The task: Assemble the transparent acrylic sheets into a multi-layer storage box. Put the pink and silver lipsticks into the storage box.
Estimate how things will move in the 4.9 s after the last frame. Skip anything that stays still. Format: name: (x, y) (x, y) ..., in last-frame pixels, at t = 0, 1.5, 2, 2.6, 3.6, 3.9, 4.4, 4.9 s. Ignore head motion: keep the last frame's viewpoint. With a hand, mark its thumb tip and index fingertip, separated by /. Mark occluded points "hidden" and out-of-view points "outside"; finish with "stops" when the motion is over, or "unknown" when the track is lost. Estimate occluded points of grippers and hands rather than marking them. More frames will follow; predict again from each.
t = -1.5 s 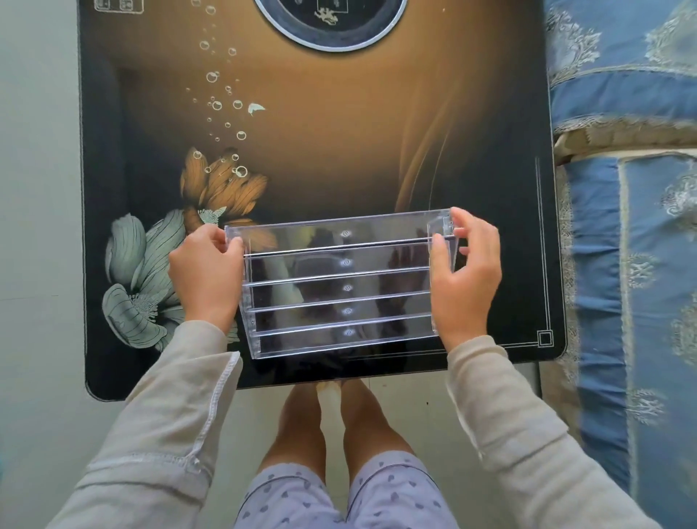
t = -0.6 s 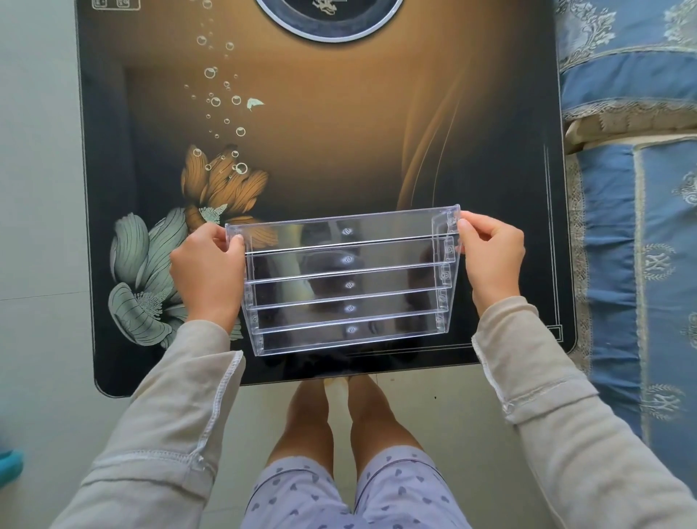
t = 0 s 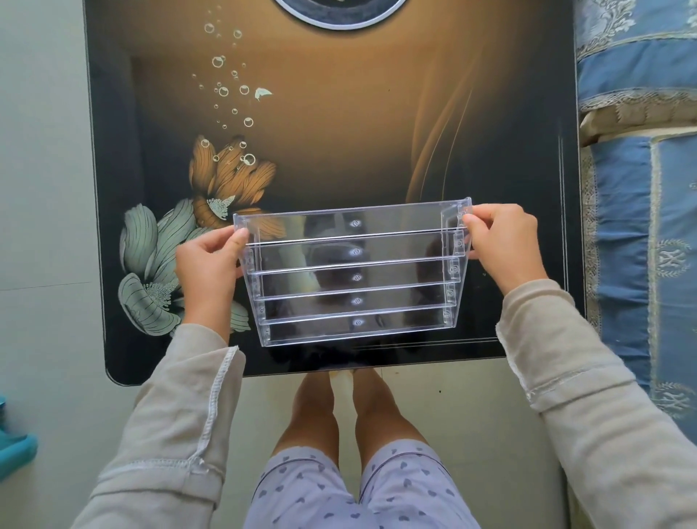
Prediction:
clear acrylic tiered storage box: (355, 273) (346, 232) (346, 232) (346, 232) (346, 232) (346, 232) (346, 232) hidden
left hand: (244, 228)/(241, 217) (173, 460)/(189, 446) outside outside outside outside outside outside
right hand: (465, 212)/(456, 222) (452, 421)/(443, 423) (413, 387)/(411, 401) (237, 488)/(234, 500) (12, 380)/(9, 391) outside outside outside

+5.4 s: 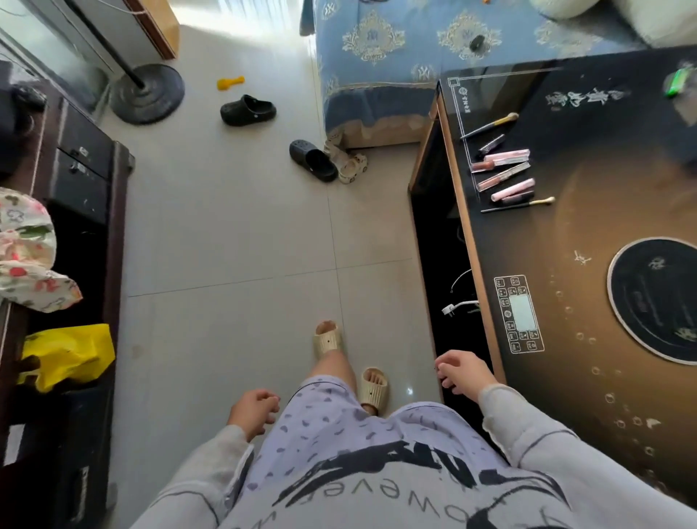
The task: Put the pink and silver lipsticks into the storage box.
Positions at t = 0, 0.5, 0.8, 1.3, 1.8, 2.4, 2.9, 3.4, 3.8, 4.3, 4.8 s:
silver-capped lipstick: (500, 164) (500, 164) (500, 164) (500, 164) (500, 164) (500, 164) (509, 163) (502, 165) (450, 133) (412, 119) (435, 125)
silver-capped lipstick: (503, 177) (503, 177) (503, 177) (503, 177) (503, 177) (503, 177) (503, 176) (503, 181) (494, 203) (469, 226) (379, 237)
left hand: (272, 403)/(280, 405) (301, 225)/(307, 227) (322, 182)/(329, 186) (355, 152)/(361, 150) (424, 126)/(423, 137) (497, 135)/(492, 139) (508, 158)/(505, 156) (504, 159)/(497, 162) (458, 132)/(456, 134) (416, 120)/(417, 116) (439, 123)/(435, 125)
right hand: (444, 368)/(435, 369) (445, 320)/(436, 317) (432, 284)/(425, 290) (465, 229)/(462, 218) (465, 220)/(461, 208) (528, 178)/(518, 189) (507, 169)/(508, 180) (506, 173)/(506, 185) (489, 202)/(494, 202) (465, 225)/(463, 224) (376, 231)/(373, 231)

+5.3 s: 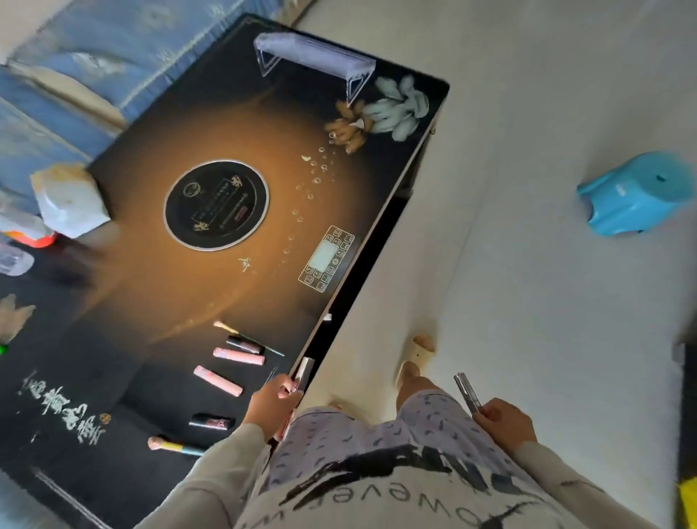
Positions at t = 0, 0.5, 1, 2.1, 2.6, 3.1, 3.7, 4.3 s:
silver-capped lipstick: (295, 393) (364, 312) (422, 228) (490, 96) (481, 78) (443, 33) (437, 26) (422, 22)
silver-capped lipstick: (475, 406) (544, 334) (568, 267) (619, 102) (600, 43) outside outside outside
left hand: (298, 393)/(295, 391) (368, 310)/(364, 312) (425, 228)/(423, 225) (490, 100)/(492, 93) (484, 73)/(479, 80) (444, 25)/(440, 34) (436, 22)/(439, 22) (422, 19)/(427, 11)
right hand: (473, 414)/(482, 422) (548, 340)/(553, 342) (570, 272)/(577, 268) (619, 102)/(624, 103) (604, 46)/(610, 36) outside outside outside

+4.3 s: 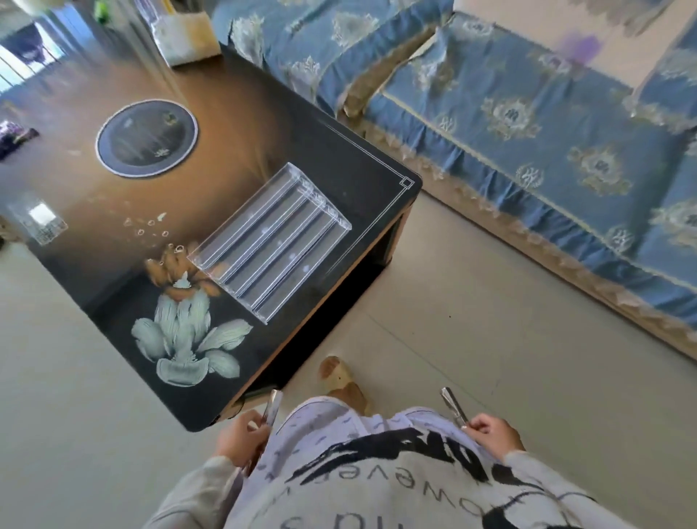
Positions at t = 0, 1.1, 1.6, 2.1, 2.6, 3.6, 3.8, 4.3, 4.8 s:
silver-capped lipstick: (266, 422) (301, 348) (235, 275) (193, 216) (204, 218) (212, 224) (212, 226) stops
silver-capped lipstick: (461, 417) (404, 229) (334, 185) (255, 140) (257, 156) (265, 158) stops
left hand: (270, 425)/(267, 434) (304, 346)/(304, 345) (234, 263)/(232, 267) (201, 214)/(191, 207) (213, 221)/(201, 214) (220, 227)/(210, 217) (221, 227)/(210, 217) (221, 227)/(214, 220) (221, 259)/(197, 245)
right hand: (462, 432)/(469, 437) (415, 244)/(418, 236) (342, 198)/(332, 190) (264, 157)/(255, 150) (263, 169)/(259, 165) (270, 171)/(263, 174) (270, 172)/(263, 175) (270, 176)/(262, 175) (302, 176)/(290, 164)

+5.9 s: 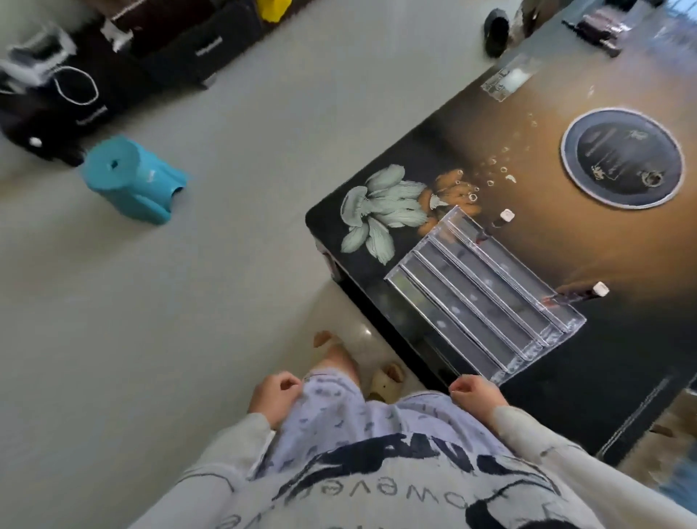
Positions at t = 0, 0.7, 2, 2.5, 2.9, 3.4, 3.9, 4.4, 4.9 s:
left hand: (298, 389)/(303, 391) (160, 387)/(159, 389) (147, 125)/(147, 119) outside outside outside outside outside outside
right hand: (455, 394)/(447, 394) (325, 311)/(324, 315) (276, 119)/(271, 121) (297, 103)/(294, 106) (350, 69)/(348, 60) outside outside outside outside

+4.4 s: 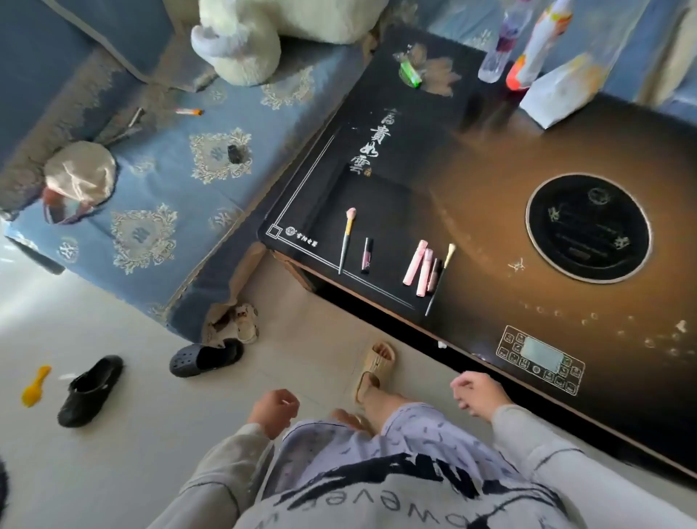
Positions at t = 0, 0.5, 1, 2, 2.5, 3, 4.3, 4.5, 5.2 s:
pink lipstick tube: (415, 262) (415, 262) (415, 262) (379, 273) (286, 300) (363, 303) outside outside outside
pink lipstick tube: (425, 273) (425, 273) (424, 271) (424, 285) (434, 387) (426, 489) outside outside outside
left hand: (289, 406)/(296, 410) (322, 315)/(329, 322) (407, 260)/(398, 250) (384, 269)/(375, 278) (296, 295)/(281, 309) (365, 301)/(355, 305) outside outside outside
right hand: (457, 390)/(452, 395) (451, 328)/(446, 327) (426, 255)/(427, 265) (420, 277)/(426, 286) (428, 375)/(436, 392) (424, 481)/(425, 495) outside outside outside

